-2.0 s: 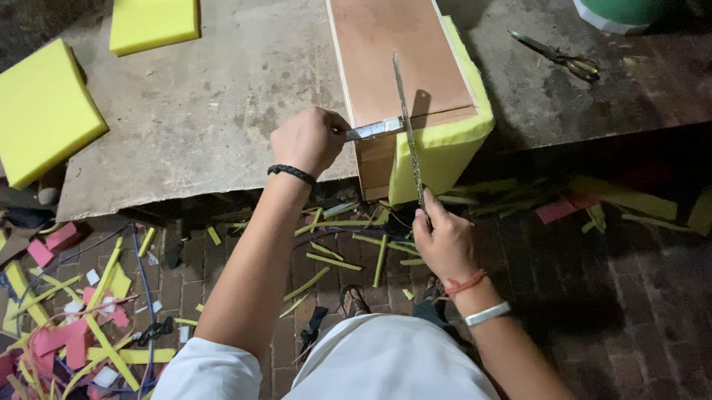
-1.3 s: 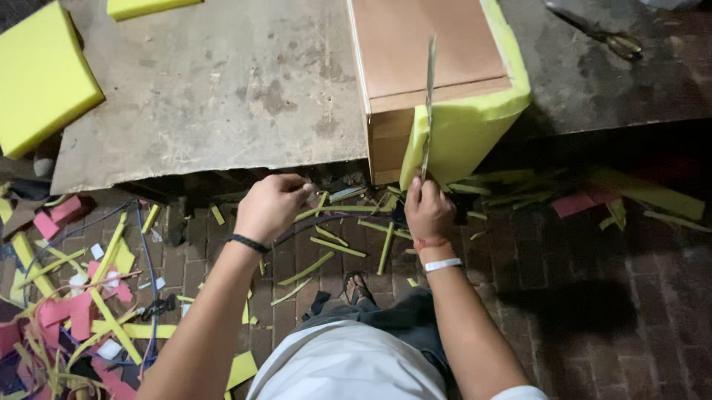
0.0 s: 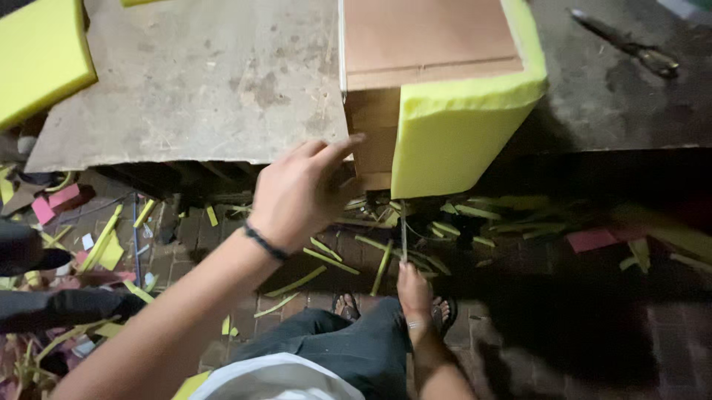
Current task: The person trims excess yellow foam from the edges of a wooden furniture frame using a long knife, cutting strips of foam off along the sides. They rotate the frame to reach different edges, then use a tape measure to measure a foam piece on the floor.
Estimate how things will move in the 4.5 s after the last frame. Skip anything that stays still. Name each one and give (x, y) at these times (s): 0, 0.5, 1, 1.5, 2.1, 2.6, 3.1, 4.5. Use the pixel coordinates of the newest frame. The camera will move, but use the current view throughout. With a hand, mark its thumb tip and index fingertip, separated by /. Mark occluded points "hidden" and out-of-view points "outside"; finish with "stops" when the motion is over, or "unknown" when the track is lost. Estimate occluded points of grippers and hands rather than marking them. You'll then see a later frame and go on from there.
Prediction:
long metal knife: (404, 233) (503, 261) (511, 177) (505, 157) (493, 28) (482, 24) (478, 32) (472, 48)
wooden frame with yellow foam padding: (436, 78) (436, 78) (436, 78) (436, 78) (436, 78) (428, 55) (431, 56) (433, 69)
small yellow foam offcut: (406, 100) (427, 99) (407, 99) (322, 216) hidden hidden hidden hidden
left hand: (361, 185)/(357, 141) (410, 139)/(407, 120) (411, 121)/(394, 125) (340, 216)/(326, 209) (404, 156)/(394, 163) (375, 193)/(370, 200) (388, 187)/(381, 192) (394, 194)/(387, 206)
right hand: (398, 254)/(402, 262) (455, 283)/(458, 280) (456, 234)/(475, 252) (454, 221)/(451, 214) (441, 129)/(436, 126) (454, 84)/(444, 92) (450, 86)/(440, 94) (451, 90)/(441, 99)

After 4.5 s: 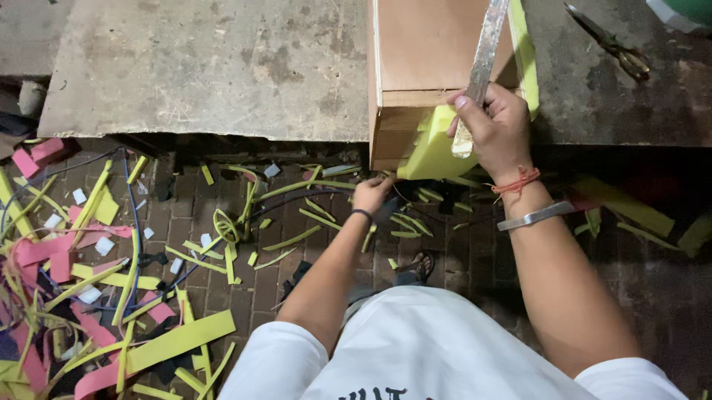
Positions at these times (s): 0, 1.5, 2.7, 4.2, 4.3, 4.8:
long metal knife: (482, 67) outside outside hidden hidden outside
blue tape measure: hidden (376, 185) (326, 142) hidden hidden outside
wooden frame with yellow foam padding: (445, 72) (438, 35) outside outside outside outside
left hand: (395, 171)/(387, 180) (369, 139)/(387, 147) (305, 90)/(328, 96) outside outside outside
right hand: (461, 100)/(451, 105) (502, 87)/(488, 81) outside unknown

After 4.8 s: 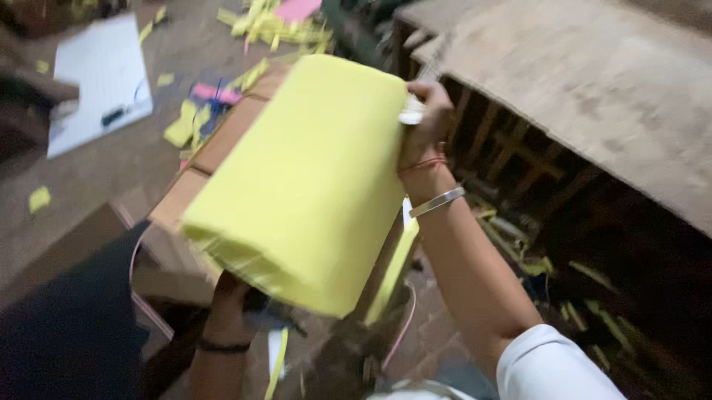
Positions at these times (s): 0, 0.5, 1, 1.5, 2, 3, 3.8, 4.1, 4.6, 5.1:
long metal knife: (429, 72) (417, 169) (461, 222) (479, 230) (356, 247) (396, 196) (392, 189) (386, 192) (368, 216) (395, 202)
blue tape measure: (267, 317) (297, 306) (329, 322) (335, 351) (345, 323) (366, 267) (364, 262) (360, 262) (358, 274) (365, 276)
wooden frame with yellow foam padding: (300, 189) (332, 227) (383, 267) (401, 289) (395, 276) stops
left hand: (262, 280)/(260, 258) (300, 266)/(302, 262) (343, 291)/(351, 288) (333, 319)/(344, 318) (374, 282)/(361, 270) (333, 288)/(330, 289) (336, 282)/(335, 283) (331, 286)/(330, 286) (336, 289)/(336, 288) (340, 291)/(340, 289)
right hand: (424, 82)/(415, 88) (415, 170)/(404, 170) (459, 232)/(449, 233) (463, 255)/(454, 255) (380, 281)/(384, 288) (405, 226)/(412, 225) (398, 228)/(409, 226) (389, 226)/(399, 216) (384, 247)/(391, 237) (413, 240)/(411, 239)

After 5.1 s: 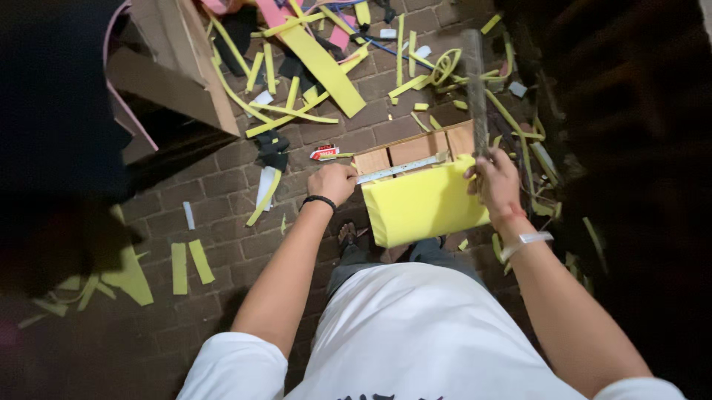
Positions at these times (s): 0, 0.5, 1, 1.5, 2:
long metal knife: (476, 98) (473, 195) (488, 190) (494, 194) (473, 169)
right hand: (472, 158)/(470, 154) (488, 254)/(493, 235) (505, 255)/(509, 228) (526, 238)/(525, 213) (499, 186)/(489, 183)

